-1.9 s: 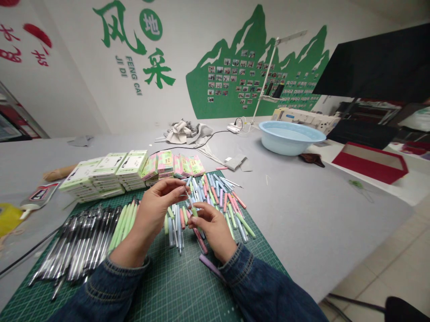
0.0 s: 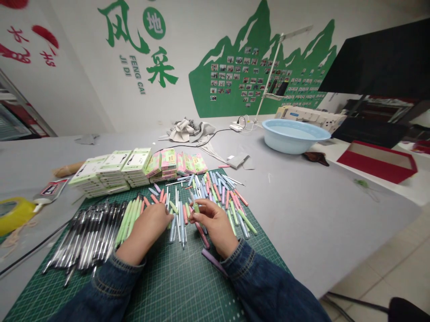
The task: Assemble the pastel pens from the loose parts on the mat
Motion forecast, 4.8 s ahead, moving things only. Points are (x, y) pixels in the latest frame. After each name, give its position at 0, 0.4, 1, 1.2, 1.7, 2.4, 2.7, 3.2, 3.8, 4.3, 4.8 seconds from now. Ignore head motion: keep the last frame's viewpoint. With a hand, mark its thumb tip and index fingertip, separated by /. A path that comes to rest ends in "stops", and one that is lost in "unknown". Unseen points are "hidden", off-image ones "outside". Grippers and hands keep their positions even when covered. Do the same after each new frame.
green pen rear barrel: (196, 208) (196, 210) (193, 213) (193, 213) (196, 211) (193, 213) (195, 221) (193, 224) (195, 219) (192, 213) (197, 233)
green pen front barrel: (172, 206) (173, 195) (175, 179) (178, 179) (189, 194) (187, 198) (186, 199) (186, 199) (187, 202) stops
left hand: (171, 215)/(167, 223) (169, 220)/(169, 223) (176, 180)/(174, 173) (179, 180)/(176, 173) (190, 196)/(189, 189) (191, 202)/(189, 196) (190, 202)/(192, 196) (188, 202)/(193, 192) (189, 202)/(194, 198) (188, 200)/(191, 199) (187, 201)/(190, 200)
right hand: (194, 215)/(193, 203) (193, 215)/(194, 204) (190, 218)/(190, 207) (190, 218)/(190, 206) (192, 215)/(193, 206) (189, 218)/(197, 216) (196, 209)/(189, 221) (191, 212)/(186, 221) (189, 216)/(189, 221) (190, 213)/(189, 221) (188, 217)/(187, 226)

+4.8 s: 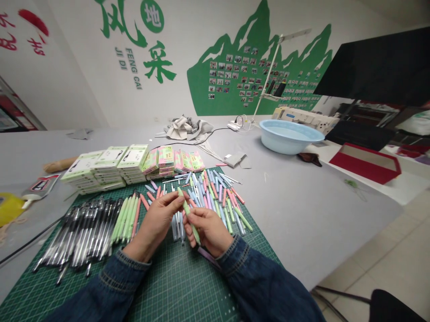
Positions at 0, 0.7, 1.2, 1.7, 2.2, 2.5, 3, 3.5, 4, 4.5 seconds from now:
green pen rear barrel: (194, 230) (180, 222) (188, 211) (187, 218) stops
green pen front barrel: (183, 200) (171, 201) (177, 198) (178, 200) (179, 201) (178, 200) (180, 201) (172, 186) (175, 188) (166, 180)
left hand: (185, 198)/(188, 197) (170, 190)/(172, 190) (185, 197)/(178, 205) (183, 196)/(176, 199) (184, 195)/(182, 198) (188, 196)/(174, 202) (186, 192)/(174, 199) (178, 181)/(173, 185) (180, 182)/(174, 188) (170, 173)/(162, 182)
right hand: (186, 214)/(185, 222) (183, 233)/(177, 214) (184, 216)/(185, 216) (180, 221)/(188, 220) (181, 221)/(189, 220) (180, 222)/(189, 220) (179, 222)/(189, 221) (181, 221)/(184, 216) (183, 219)/(180, 206) (182, 220)/(179, 211)

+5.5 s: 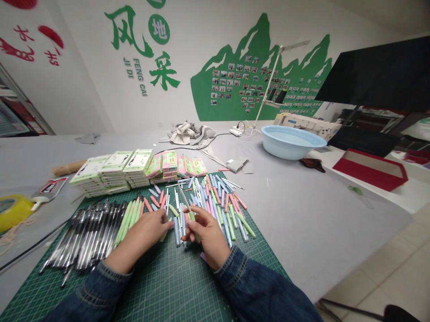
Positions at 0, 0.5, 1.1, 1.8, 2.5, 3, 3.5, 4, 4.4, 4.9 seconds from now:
green pen rear barrel: (193, 218) (192, 219) (209, 202) (211, 203) (201, 207) stops
thin pen refill: hidden hidden hidden hidden (189, 189) (197, 199) stops
left hand: (173, 219)/(165, 223) (179, 187)/(179, 187) (173, 182)/(169, 186) (181, 191)/(178, 191) (185, 178)/(182, 179) (196, 200)/(196, 198) (168, 187)/(169, 188) (174, 185)/(174, 186) (189, 180)/(190, 176) (193, 183)/(193, 179)
right hand: (187, 221)/(185, 211) (186, 222)/(184, 213) (205, 207)/(205, 200) (207, 205)/(205, 200) (198, 212)/(195, 202) (196, 213)/(194, 203) (198, 211)/(196, 201) stops

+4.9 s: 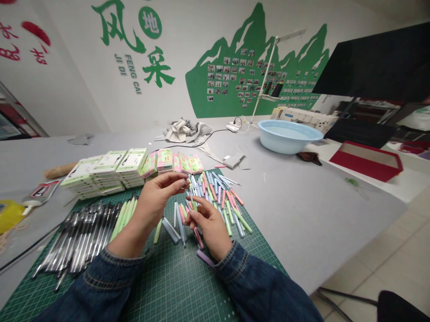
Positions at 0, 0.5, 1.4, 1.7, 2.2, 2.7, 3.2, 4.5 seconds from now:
green pen rear barrel: (194, 206) (194, 206) (195, 207) (194, 207) (190, 211) (186, 216) (187, 217) (190, 229)
green pen front barrel: (158, 232) (158, 232) (158, 229) (153, 231) (158, 213) (159, 187) (175, 200) (176, 202)
thin pen refill: (191, 194) (191, 194) (192, 196) (190, 196) (186, 201) (179, 204) hidden hidden
left hand: (185, 181)/(186, 177) (189, 185)/(189, 180) (159, 230)/(154, 233) (158, 229)/(152, 233) (161, 209)/(160, 209) (164, 188)/(164, 187) (179, 202)/(180, 203) (179, 199)/(181, 193)
right hand: (191, 211)/(188, 198) (191, 211)/(188, 198) (191, 211)/(188, 199) (189, 212)/(186, 200) (185, 216)/(182, 204) (182, 221)/(177, 209) (183, 220)/(184, 212) (186, 215)/(184, 213)

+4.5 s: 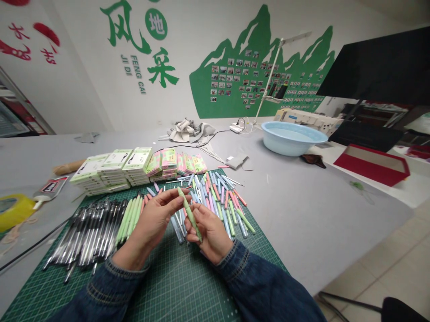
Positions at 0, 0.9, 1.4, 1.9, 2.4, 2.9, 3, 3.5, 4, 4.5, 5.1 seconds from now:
green pen rear barrel: (196, 227) (192, 230) (191, 235) (181, 217) (178, 223) (178, 224) (177, 231) (176, 229) (183, 235) (183, 229) (180, 222)
green pen front barrel: (183, 199) (182, 202) (181, 205) (166, 203) (165, 206) (163, 207) (163, 209) (162, 209) (166, 213) (169, 210) (166, 207)
left hand: (185, 197)/(186, 192) (183, 200)/(186, 195) (182, 204)/(185, 198) (163, 194)/(165, 193) (161, 198)/(165, 195) (161, 197)/(165, 196) (162, 196)/(167, 195) (161, 196)/(165, 194) (174, 203)/(174, 205) (175, 204)/(178, 206) (177, 203)/(173, 205)
right hand: (192, 213)/(189, 211) (188, 216)/(181, 223) (188, 218)/(182, 226) (191, 221)/(177, 210) (183, 235)/(174, 218) (179, 237)/(173, 225) (177, 246)/(170, 229) (178, 243)/(171, 227) (179, 228)/(174, 234) (178, 227)/(179, 229) (179, 225)/(180, 227)

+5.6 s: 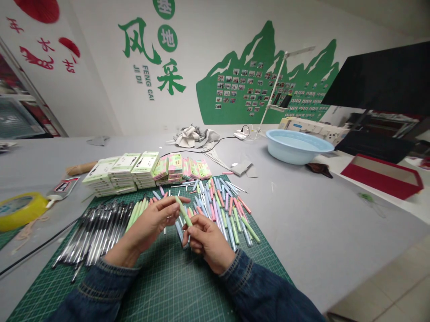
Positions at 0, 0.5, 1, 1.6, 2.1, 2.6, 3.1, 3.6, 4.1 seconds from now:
green pen rear barrel: (189, 224) (186, 225) (188, 224) (195, 216) (195, 216) (195, 218) (196, 219) (195, 218) (195, 223)
green pen front barrel: (181, 207) (177, 204) (170, 192) (167, 240) (169, 236) stops
green pen front barrel: hidden hidden (172, 213) (172, 213) (175, 209) (174, 184) (190, 202) (188, 200) (187, 204)
thin pen refill: hidden hidden (182, 213) (191, 205) (190, 206) (189, 207) hidden hidden hidden
left hand: (183, 204)/(183, 206) (184, 200)/(176, 204) (174, 188)/(169, 194) (174, 229)/(164, 235) (175, 210)/(173, 210) (176, 186)/(176, 183) (189, 202)/(188, 202) (191, 202)/(190, 203) (190, 206)/(191, 208)
right hand: (188, 227)/(187, 229) (186, 231)/(182, 219) (187, 230)/(182, 218) (195, 221)/(191, 209) (194, 221)/(190, 209) (194, 222)/(190, 210) (194, 220)/(193, 211) (193, 221)/(195, 217) (194, 223)/(195, 220)

